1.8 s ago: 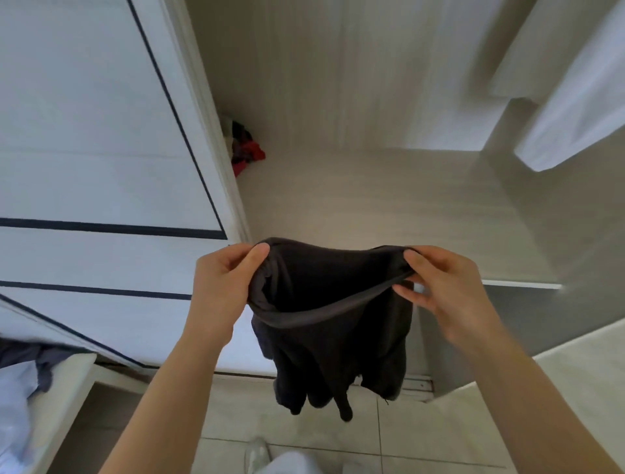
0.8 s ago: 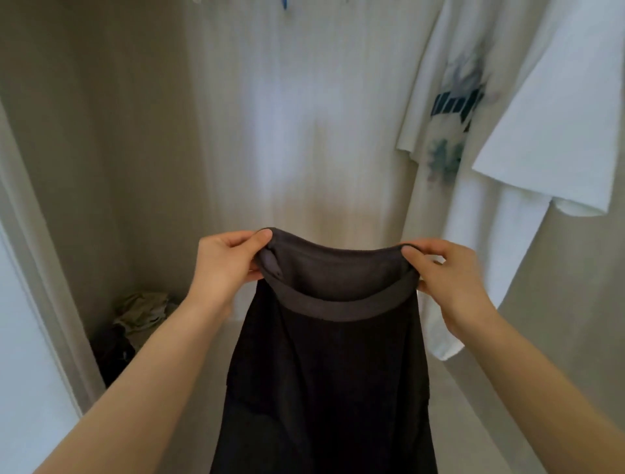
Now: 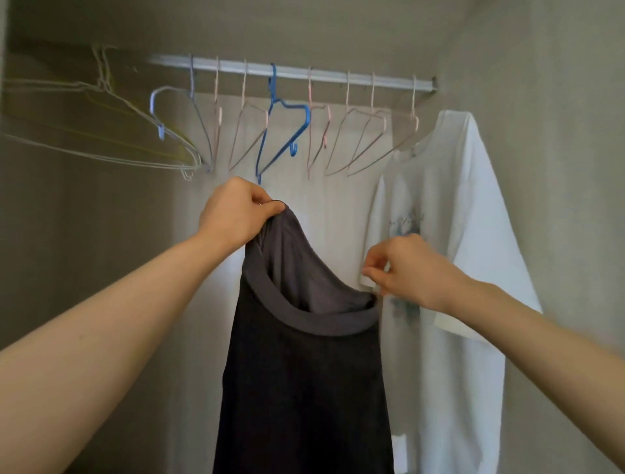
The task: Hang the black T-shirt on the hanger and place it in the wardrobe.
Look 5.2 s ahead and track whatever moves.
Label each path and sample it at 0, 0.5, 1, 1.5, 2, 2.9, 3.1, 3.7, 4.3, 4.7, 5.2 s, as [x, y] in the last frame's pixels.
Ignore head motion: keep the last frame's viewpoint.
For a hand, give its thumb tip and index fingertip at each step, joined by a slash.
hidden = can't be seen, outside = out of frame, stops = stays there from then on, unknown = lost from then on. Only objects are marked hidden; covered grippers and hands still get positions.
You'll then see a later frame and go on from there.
black T-shirt: [303, 381] [293, 317] [318, 305] [317, 299] [309, 330] [270, 458] [263, 471] [256, 465] [270, 410] [254, 415] [243, 419]
pink wire hanger: [381, 137] [381, 137] [378, 136] [372, 134] [387, 169] [326, 311] [316, 326] [287, 339] [299, 301] [284, 286] [265, 280]
left hand: [283, 202]/[277, 214] [298, 176]/[295, 185] [312, 189]/[307, 199] [315, 196]/[309, 203] [305, 217]/[299, 229] [248, 319]/[245, 331] [233, 325]/[230, 336] [257, 310]/[253, 321] [280, 254]/[283, 263] [269, 247]/[274, 258] [254, 240]/[257, 257]
right hand: [363, 267]/[362, 273] [379, 121]/[369, 119] [393, 118]/[405, 128] [396, 125]/[382, 130] [399, 172]/[389, 173] [376, 310]/[365, 323] [369, 322]/[359, 338] [337, 330]/[330, 346] [355, 307]/[346, 326] [375, 296]/[342, 315] [312, 395]/[306, 377]

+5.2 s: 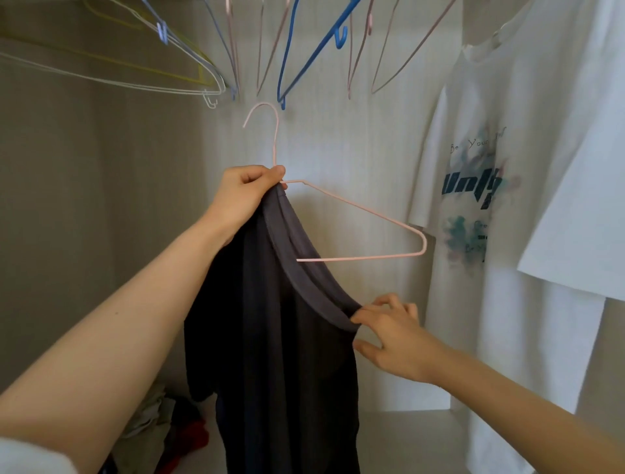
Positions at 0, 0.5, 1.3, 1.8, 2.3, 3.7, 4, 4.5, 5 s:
black T-shirt: [278, 357] [297, 364] [318, 320] [356, 288] [360, 271] [548, 258] [560, 250] [559, 196] [490, 177]
pink wire hanger: [298, 215] [297, 228] [328, 178] [356, 113] [343, 81] [533, 61] [547, 60] outside outside
left hand: [282, 168]/[287, 189] [283, 201]/[272, 223] [321, 147]/[313, 170] [289, 136]/[286, 154] [264, 108]/[261, 129] [428, 97]/[432, 113] [458, 103]/[463, 100] [614, 41]/[569, 25] [503, 87]/[482, 55]
right hand: [351, 337]/[346, 319] [383, 281]/[384, 290] [375, 188]/[372, 201] [437, 121]/[429, 111] [463, 105]/[466, 139] outside outside outside outside

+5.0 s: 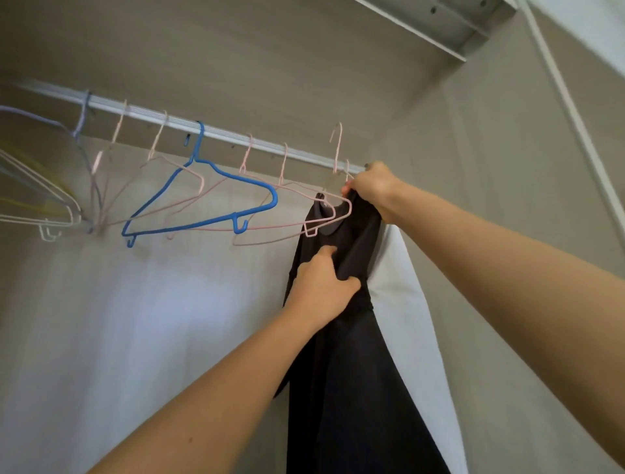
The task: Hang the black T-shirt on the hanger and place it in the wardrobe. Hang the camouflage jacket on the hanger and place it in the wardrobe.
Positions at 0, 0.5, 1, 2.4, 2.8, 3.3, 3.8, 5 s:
black T-shirt: [356, 357] [317, 340] [332, 371] [395, 471] [395, 471] hidden hidden hidden
pink wire hanger: [336, 178] [318, 196] [314, 201] hidden hidden hidden hidden hidden
left hand: [357, 278]/[339, 248] [325, 285]/[317, 300] [333, 312]/[329, 307] outside unknown
right hand: [352, 190]/[351, 180] [331, 208]/[328, 207] [334, 230]/[330, 209] outside unknown

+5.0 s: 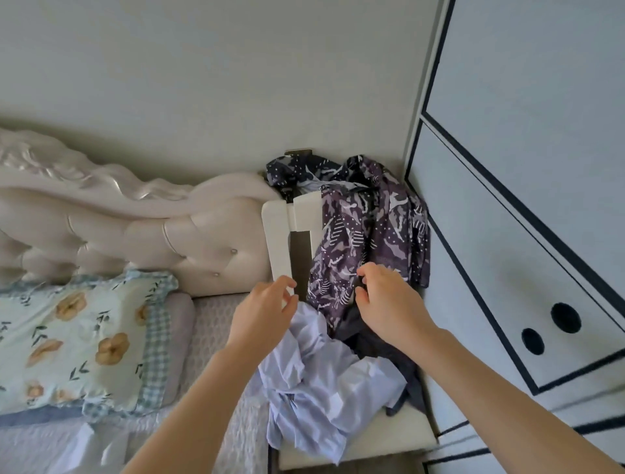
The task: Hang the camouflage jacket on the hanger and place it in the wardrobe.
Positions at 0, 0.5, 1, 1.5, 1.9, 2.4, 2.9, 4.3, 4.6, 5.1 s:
purple camouflage jacket: [361, 225] [361, 225] [355, 232] [364, 240] [365, 223] [344, 215] [327, 240] outside outside outside
left hand: [292, 291]/[295, 283] [319, 202]/[320, 200] [330, 180]/[327, 186] [341, 187]/[339, 184] [328, 176]/[332, 169] [282, 153]/[290, 129] [240, 79]/[254, 65] [451, 245]/[527, 234] outside outside
right hand: [358, 282]/[360, 272] [363, 188]/[365, 185] [370, 165]/[376, 163] [376, 175]/[378, 167] [377, 152]/[379, 156] [401, 145]/[404, 130] [378, 184]/[388, 129] unknown

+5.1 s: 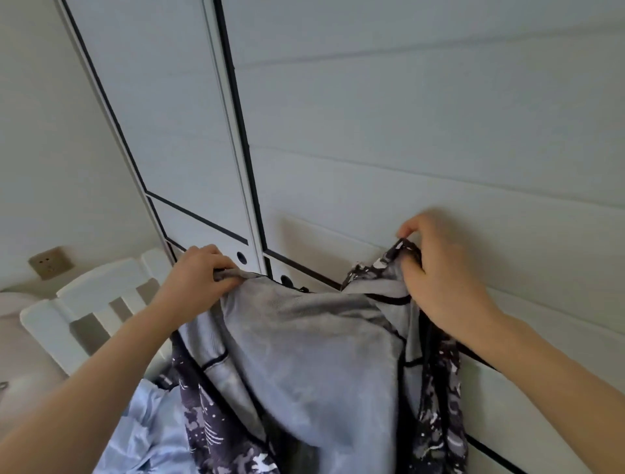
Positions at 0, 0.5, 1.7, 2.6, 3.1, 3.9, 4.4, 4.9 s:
purple camouflage jacket: [322, 376] [324, 363] outside hidden outside outside outside outside
left hand: [239, 276]/[240, 275] [240, 239]/[250, 235] outside unknown
right hand: [403, 254]/[397, 239] [371, 329]/[382, 305] outside unknown

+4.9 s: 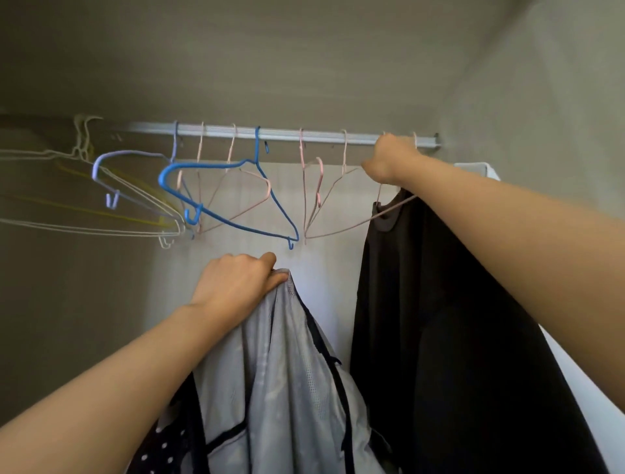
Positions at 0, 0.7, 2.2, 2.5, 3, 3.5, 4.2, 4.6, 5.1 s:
purple camouflage jacket: [269, 391] [238, 393] outside outside outside outside outside outside outside
pink wire hanger: [353, 198] [351, 201] [319, 385] [305, 466] outside outside outside [191, 428] [160, 396]
left hand: [291, 269]/[262, 269] [271, 286]/[243, 281] [237, 393]/[194, 405] [193, 419]/[157, 438] [174, 437]/[127, 457] [239, 388]/[246, 384] [244, 380]/[253, 376] [170, 350]/[175, 353] [136, 318]/[140, 325]
right hand: [373, 160]/[379, 163] [353, 188]/[345, 200] [352, 357]/[330, 362] [361, 421]/[333, 440] outside outside outside outside outside

